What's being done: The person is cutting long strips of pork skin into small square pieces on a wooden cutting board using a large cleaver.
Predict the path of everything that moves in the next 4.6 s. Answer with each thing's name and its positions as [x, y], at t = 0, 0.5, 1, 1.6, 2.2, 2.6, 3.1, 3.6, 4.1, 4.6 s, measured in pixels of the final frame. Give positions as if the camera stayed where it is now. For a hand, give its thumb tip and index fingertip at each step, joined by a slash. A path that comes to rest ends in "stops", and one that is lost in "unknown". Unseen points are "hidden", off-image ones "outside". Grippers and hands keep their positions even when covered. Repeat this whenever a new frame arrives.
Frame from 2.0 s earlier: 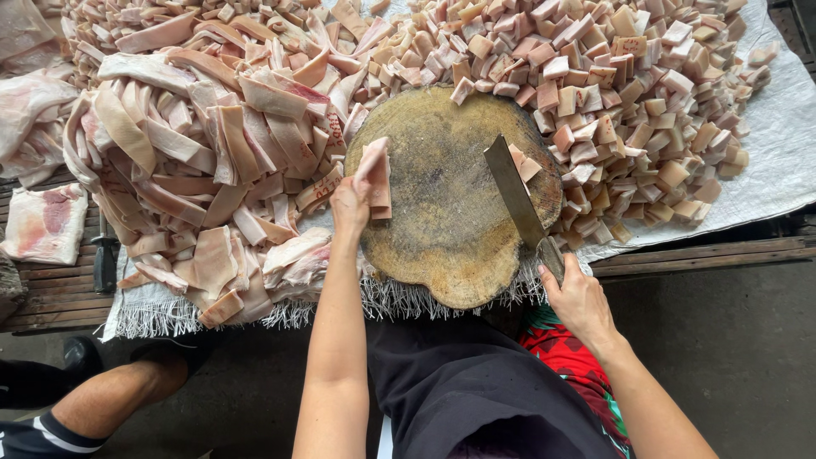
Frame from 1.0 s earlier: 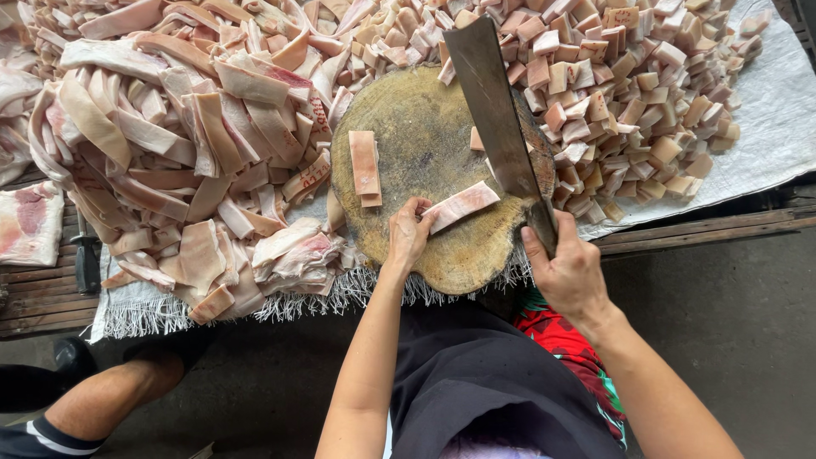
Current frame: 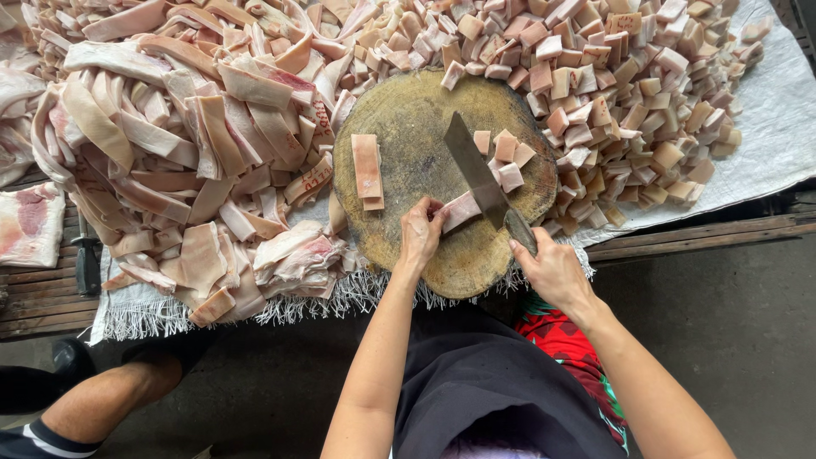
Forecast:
large cleaver: [478, 172] [464, 183] [450, 188] [529, 140] [474, 189] [497, 187] [495, 176] [475, 150] [471, 129] [483, 175]
pink pork skin strip: [366, 166] [366, 166] [366, 166] [366, 166] [364, 159] [354, 165] [469, 209] [466, 211] [468, 196] [457, 205]
tan pork skin strip: [372, 201] [372, 201] [372, 201] [372, 201] [360, 184] [353, 174] [390, 198] stops
bunch of square pork skin pieces: [506, 158] [506, 158] [506, 158] [487, 164] [506, 152] stops
left hand: [444, 210]/[444, 209] [448, 207]/[448, 204] [439, 202]/[439, 193] [483, 215]/[450, 177] [386, 182]/[353, 159] [353, 177]/[354, 170] [453, 209]/[447, 201] [440, 215]/[436, 213] [447, 205]/[447, 203] [436, 209]/[436, 204]
right hand: [513, 243]/[525, 242] [501, 251]/[515, 247] [487, 256]/[503, 245] [550, 207]/[545, 218] [517, 261]/[525, 253] [531, 260]/[548, 258] [532, 258]/[547, 254] [510, 256]/[525, 251] [522, 241]/[533, 224] [522, 245]/[538, 246]

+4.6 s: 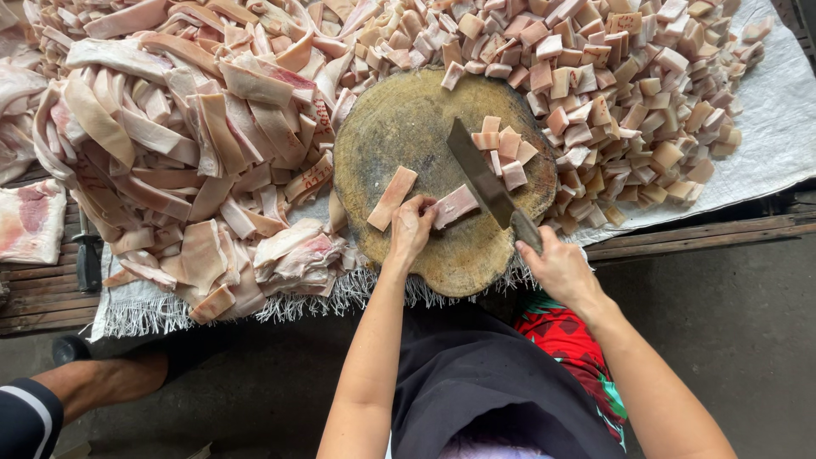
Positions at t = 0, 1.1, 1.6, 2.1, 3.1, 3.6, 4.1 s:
large cleaver: [481, 176] [455, 160] [468, 158] [483, 194] [462, 182] [447, 186] [442, 127]
tan pork skin strip: [391, 198] [391, 198] [391, 190] [389, 180] [449, 212] stops
left hand: [434, 210]/[434, 204] [445, 203]/[443, 199] [400, 205]/[397, 189] [388, 202]/[389, 193] [425, 220]/[423, 216] [430, 216]/[430, 213] [428, 214]/[428, 210]
right hand: [519, 245]/[535, 246] [490, 251]/[507, 243] [514, 256]/[523, 249] [523, 264]/[539, 262] [501, 252]/[515, 251] [484, 257]/[500, 246] [490, 254]/[500, 246]

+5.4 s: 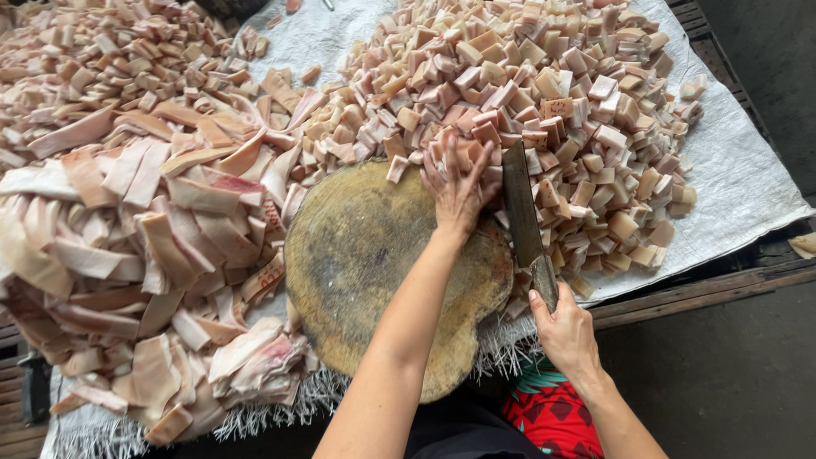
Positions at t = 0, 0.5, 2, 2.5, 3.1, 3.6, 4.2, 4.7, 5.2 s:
large cleaver: [522, 204] [522, 191] [447, 244] [440, 235] [441, 238] [420, 262] [423, 249] [486, 260] [490, 262]
bunch of square pork skin pieces: [462, 153] [451, 92] hidden hidden hidden hidden hidden hidden hidden
red-stamped pork skin strips: [263, 279] [263, 279] [263, 279] [269, 282] [207, 381] outside outside [311, 294] [317, 281]
long pale pork skin strip: hidden hidden [309, 296] [309, 296] [298, 293] [288, 291] [341, 259] [431, 304] [427, 307]
left hand: [500, 186]/[488, 144] [487, 119]/[482, 72] [279, 273]/[271, 258] [287, 275]/[281, 277] [301, 289]/[285, 256] [294, 293]/[298, 294] [360, 312]/[359, 277] [342, 290]/[324, 265] [392, 323]/[409, 295]
right hand: [532, 292]/[543, 293] [535, 278]/[543, 279] [478, 322]/[495, 310] [472, 311]/[491, 298] [471, 316]/[493, 302] [456, 343]/[469, 330] [456, 341]/[467, 322] [507, 346]/[523, 329] [507, 345]/[522, 329]

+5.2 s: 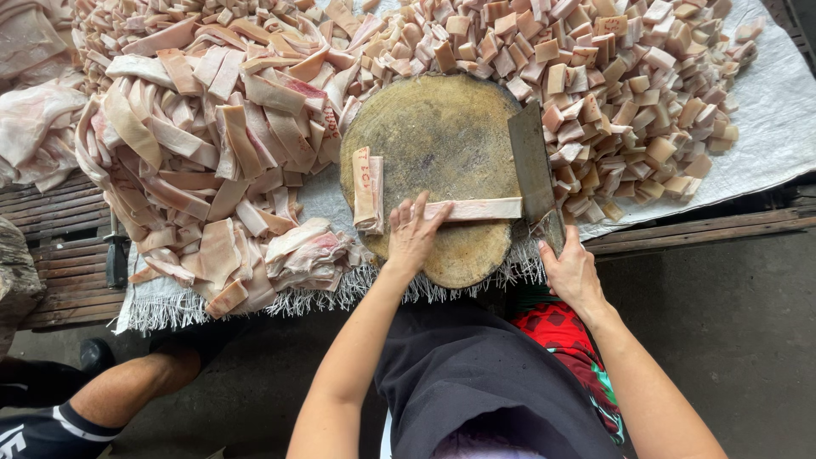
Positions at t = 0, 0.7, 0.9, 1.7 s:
large cleaver: [532, 166] [524, 163] [513, 160] [496, 107]
long pale pork skin strip: [467, 209] [438, 206] [448, 197] [445, 197]
left hand: [430, 231]/[449, 205] [396, 219]/[392, 217] [410, 217]/[406, 213] [414, 216]/[409, 213]
right hand: [540, 242]/[555, 234] [538, 243]/[554, 230] [533, 235]/[549, 222] [526, 204]/[539, 194]

